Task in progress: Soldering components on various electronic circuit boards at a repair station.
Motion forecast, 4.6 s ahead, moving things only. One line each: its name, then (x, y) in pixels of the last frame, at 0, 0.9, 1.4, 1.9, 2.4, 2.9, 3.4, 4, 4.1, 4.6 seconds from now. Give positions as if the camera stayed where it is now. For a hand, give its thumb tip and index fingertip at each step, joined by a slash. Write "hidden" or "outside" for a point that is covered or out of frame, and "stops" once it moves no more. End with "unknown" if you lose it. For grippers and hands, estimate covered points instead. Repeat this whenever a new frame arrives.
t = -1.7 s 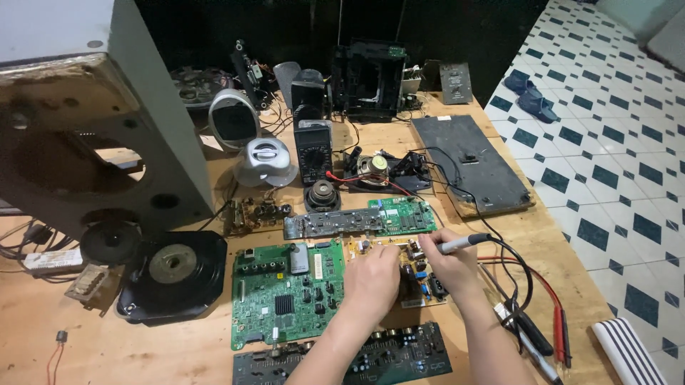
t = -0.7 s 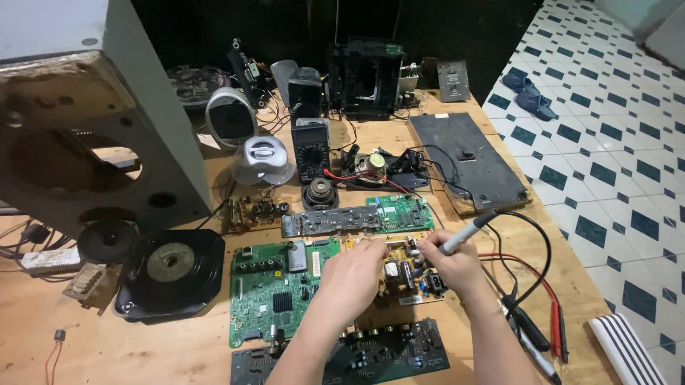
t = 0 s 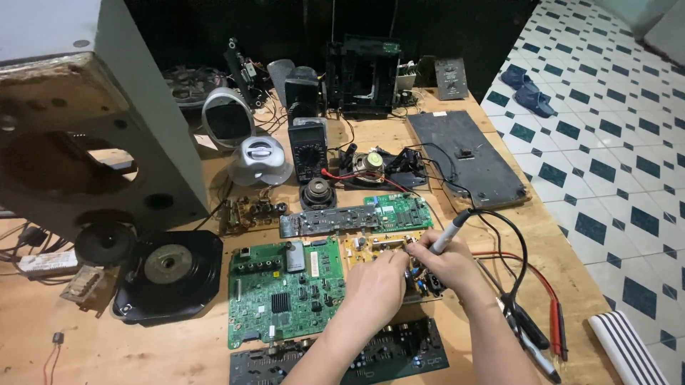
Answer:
gray and black soldering iron: (444, 238) (447, 236) (452, 239) (442, 244) (454, 235) (458, 235) (451, 238) (455, 235) (454, 235) (451, 246)
left hand: (397, 267)/(402, 265) (396, 268)/(401, 263) (398, 275)/(404, 273) (396, 273)/(407, 262) (390, 270)/(399, 270) (392, 272)/(399, 271) (403, 276)/(408, 268) (394, 274)/(403, 274) (394, 276)/(404, 273) (388, 281)/(398, 270)
right hand: (410, 246)/(426, 261) (416, 242)/(429, 257) (418, 250)/(432, 265) (412, 255)/(421, 268) (423, 244)/(437, 258) (424, 245)/(437, 259) (420, 250)/(439, 264) (421, 250)/(437, 262) (422, 250)/(436, 262) (413, 262)/(426, 272)

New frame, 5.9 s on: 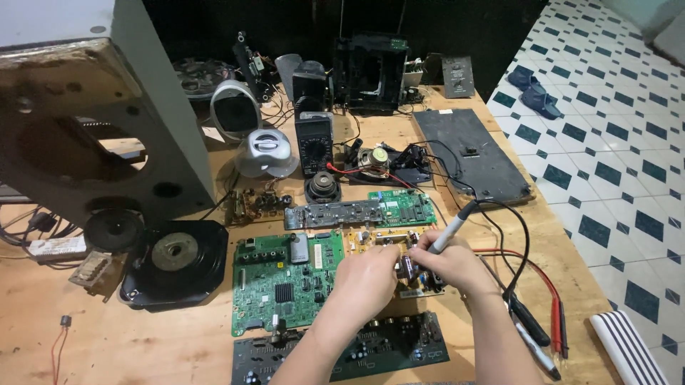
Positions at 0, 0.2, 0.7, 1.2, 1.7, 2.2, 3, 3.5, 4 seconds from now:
gray and black soldering iron: (444, 237) (442, 237) (441, 235) (442, 236) (432, 256) (427, 262) (462, 273) (469, 300) (472, 304)
yellow spool of solder wire: hidden hidden hidden hidden hidden (386, 265) (352, 259) stops
left hand: (382, 267)/(393, 262) (380, 267)/(392, 264) (382, 264)/(391, 259) (380, 265)/(391, 259) (375, 274)/(381, 277) (377, 272)/(381, 274) (359, 266)/(363, 259) stops
right hand: (409, 250)/(421, 263) (408, 253)/(417, 263) (406, 247)/(415, 256) (406, 248)/(417, 258) (403, 273)/(409, 280) (397, 279)/(407, 286) (412, 281)/(412, 280) (432, 280)/(425, 281) (435, 282)/(429, 287)

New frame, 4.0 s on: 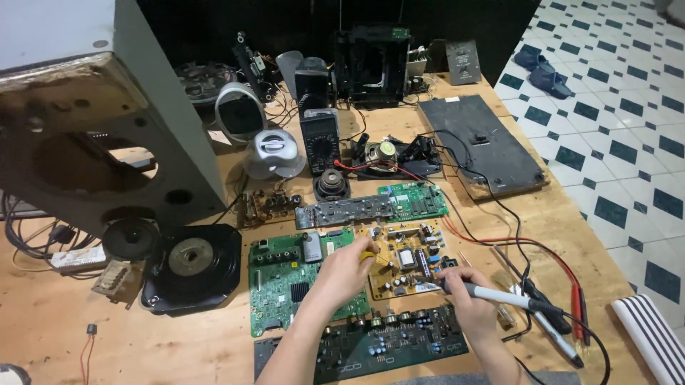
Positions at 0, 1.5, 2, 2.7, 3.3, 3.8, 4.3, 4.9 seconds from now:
gray and black soldering iron: (490, 294) (492, 299) (490, 302) (485, 300) (488, 306) (478, 306) (486, 308) (480, 312)
yellow spool of solder wire: (366, 257) (370, 270) (369, 269) (368, 265) (357, 260) (362, 261) (362, 261) (356, 261)
left hand: (373, 262)/(377, 256) (373, 274)/(379, 271) (371, 272)/(377, 269) (372, 268)/(377, 264) (364, 266)/(369, 262) (364, 266)/(370, 262) (367, 267)/(373, 264) (362, 268)/(366, 265)
right hand: (451, 273)/(445, 279) (452, 280)/(447, 286) (451, 281)/(445, 287) (446, 277)/(441, 280) (446, 283)/(441, 288) (437, 284)/(432, 287) (445, 283)/(439, 288) (438, 288)/(433, 290)

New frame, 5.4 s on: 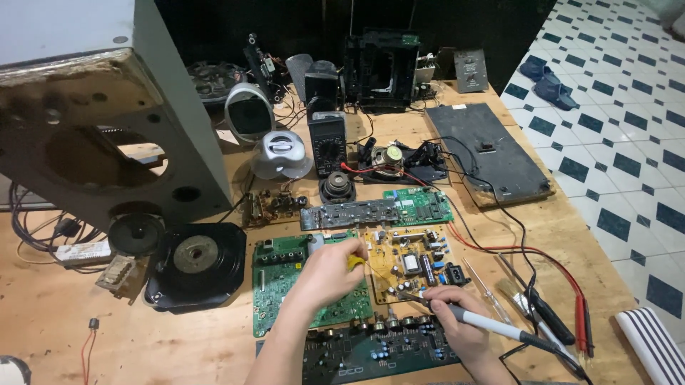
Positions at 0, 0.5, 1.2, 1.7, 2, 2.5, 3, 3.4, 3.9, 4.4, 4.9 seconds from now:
gray and black soldering iron: (479, 322) (476, 318) (478, 308) (474, 298) (494, 305) (480, 314) (476, 324) (480, 322) (476, 304) (464, 310) (454, 314)
yellow spool of solder wire: (354, 262) (361, 263) (358, 260) (359, 259) (355, 260) (353, 266) (360, 269) (354, 267) (352, 264) (348, 258) (340, 257)
left hand: (359, 270)/(367, 267) (365, 270)/(371, 268) (364, 262)/(366, 262) (364, 262)/(366, 260) (361, 267)/(367, 262) (354, 275)/(365, 272) (362, 277)/(366, 274) (355, 274)/(361, 272) (353, 272)/(360, 269) (350, 262)/(355, 260) (342, 263)/(348, 260)
right hand: (435, 298)/(431, 299) (433, 296)/(428, 299) (435, 286)/(431, 285) (431, 279)/(427, 279) (449, 286)/(442, 288) (436, 295)/(431, 299) (430, 301)/(427, 306) (434, 298)/(430, 301) (431, 288)/(426, 287) (417, 292)/(416, 286) (410, 297)/(409, 290)

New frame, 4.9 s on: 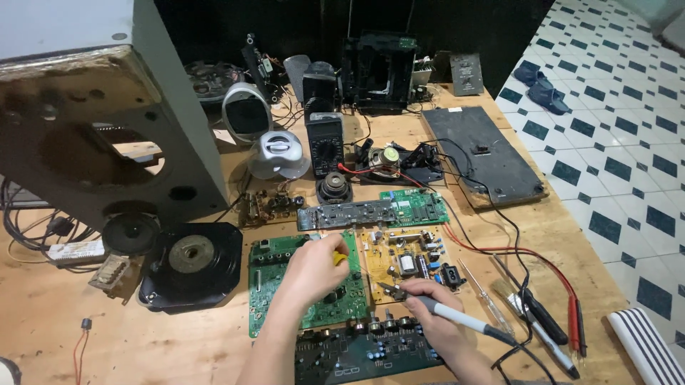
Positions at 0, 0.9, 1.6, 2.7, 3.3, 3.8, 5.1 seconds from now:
gray and black soldering iron: (451, 314) (521, 286) (532, 284) (533, 215) (468, 206) (451, 209) (451, 209)
yellow spool of solder wire: (338, 258) (365, 268) (342, 281) (342, 215) (372, 210) (378, 209) (386, 217)
left hand: (340, 264)/(346, 260) (372, 276)/(377, 274) (352, 286)/(353, 285) (351, 208)/(352, 204) (382, 215)/(380, 208) (386, 217)/(386, 209) (387, 222)/(389, 216)
right hand: (407, 298)/(406, 291) (464, 278)/(475, 270) (477, 271)/(480, 272) (473, 213)/(475, 206) (431, 208)/(436, 201) (417, 213)/(422, 205) (418, 215)/(419, 208)

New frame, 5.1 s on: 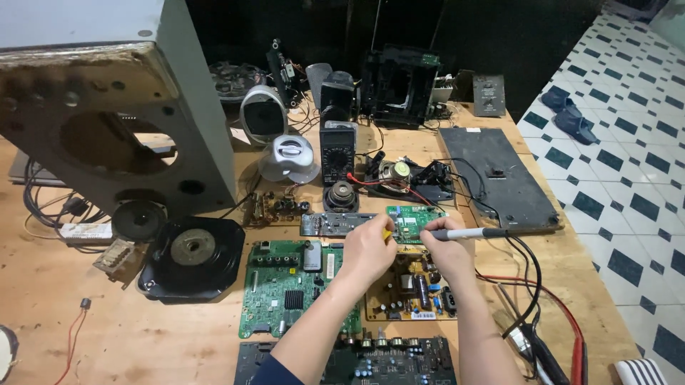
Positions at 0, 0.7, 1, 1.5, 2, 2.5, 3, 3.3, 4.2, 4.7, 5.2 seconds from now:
gray and black soldering iron: (456, 233) (455, 234) (460, 233) (464, 232) (467, 232) (476, 232) stops
yellow spool of solder wire: (387, 233) (389, 236) (394, 235) (396, 236) (396, 233) (398, 230) (399, 230) (400, 226) (400, 228) (415, 226) (416, 225)
left hand: (388, 239)/(391, 233) (391, 242)/(393, 234) (394, 241)/(397, 234) (396, 243)/(399, 235) (398, 241)/(400, 233) (401, 239)/(402, 230) (401, 238)/(402, 230) (404, 234)/(405, 226) (404, 233)/(404, 226) (413, 232)/(416, 225) (417, 232)/(418, 224)
right hand: (421, 235)/(423, 228) (420, 237)/(422, 232) (425, 235)/(427, 230) (428, 233)/(429, 227) (432, 233)/(434, 228) (438, 231)/(442, 225) (439, 232)/(442, 227) (438, 230)/(442, 224) stops

